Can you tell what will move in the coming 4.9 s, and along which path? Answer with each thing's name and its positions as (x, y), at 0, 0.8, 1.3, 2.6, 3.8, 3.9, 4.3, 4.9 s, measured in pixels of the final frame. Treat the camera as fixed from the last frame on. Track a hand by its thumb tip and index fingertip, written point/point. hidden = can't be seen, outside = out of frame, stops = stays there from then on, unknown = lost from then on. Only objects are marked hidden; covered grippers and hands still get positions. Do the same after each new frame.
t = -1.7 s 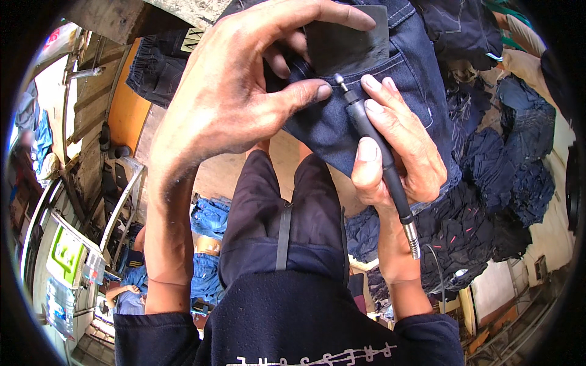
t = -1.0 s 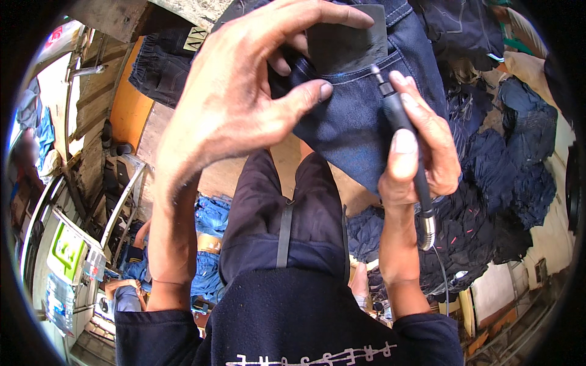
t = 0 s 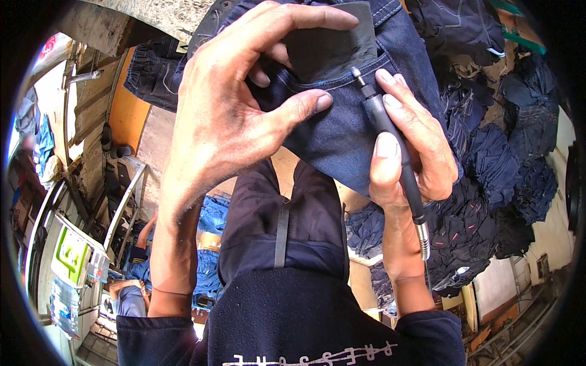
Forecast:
black pen-shaped rotary tool: (396, 148) (420, 142) (411, 143) (417, 142) (437, 183) (433, 186) (433, 204) (443, 155)
dark blue denim shorts: (346, 108) (346, 111) (345, 110) (348, 108) (345, 89) (345, 89) (364, 94) (239, 5)
left hand: (333, 82)/(342, 17) (343, 93)/(345, 21) (339, 96)/(345, 21) (344, 99)/(350, 17) unknown
right hand: (383, 133)/(388, 93) (409, 122)/(412, 85) (401, 118)/(404, 86) (406, 118)/(410, 82) (428, 138)/(449, 140) (426, 144)/(451, 145) (427, 167)/(451, 166) (439, 119)/(450, 108)

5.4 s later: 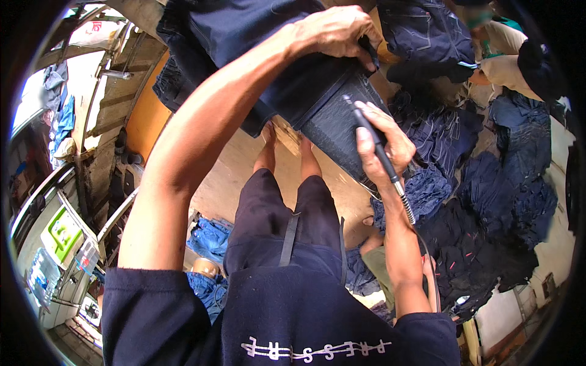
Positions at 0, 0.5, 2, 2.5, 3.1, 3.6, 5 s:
black pen-shaped rotary tool: (377, 148) (349, 159) (352, 152) (360, 144) (352, 152) (385, 139) (351, 165)
dark blue denim shorts: (266, 41) (285, 79) (298, 88) (301, 83) (300, 82) (275, 57) (283, 78)
left hand: (369, 69)/(377, 54) (371, 65)/(380, 55) (379, 64)/(380, 46) (378, 62)/(382, 46) (375, 59)/(379, 46) (382, 61)/(385, 46) (294, 128)/(291, 120)
right hand: (363, 127)/(368, 111) (335, 144)/(330, 130) (340, 136)/(336, 121) (348, 127)/(346, 111) (338, 139)/(334, 125) (368, 119)/(373, 101) (337, 145)/(335, 130)

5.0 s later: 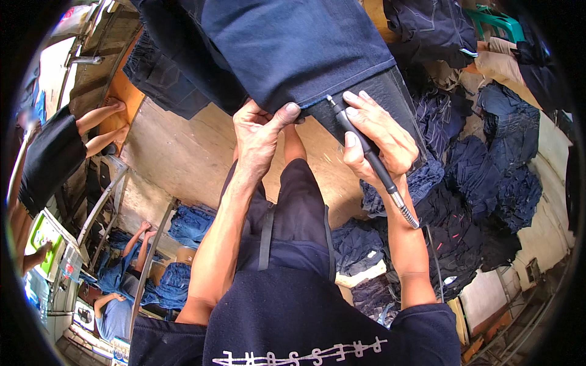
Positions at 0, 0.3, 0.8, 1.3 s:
black pen-shaped rotary tool: (370, 154) (374, 152) (382, 148) (391, 144)
right hand: (352, 128)/(352, 111) (358, 125)/(359, 105) (367, 120)/(369, 100) (380, 113)/(383, 95)

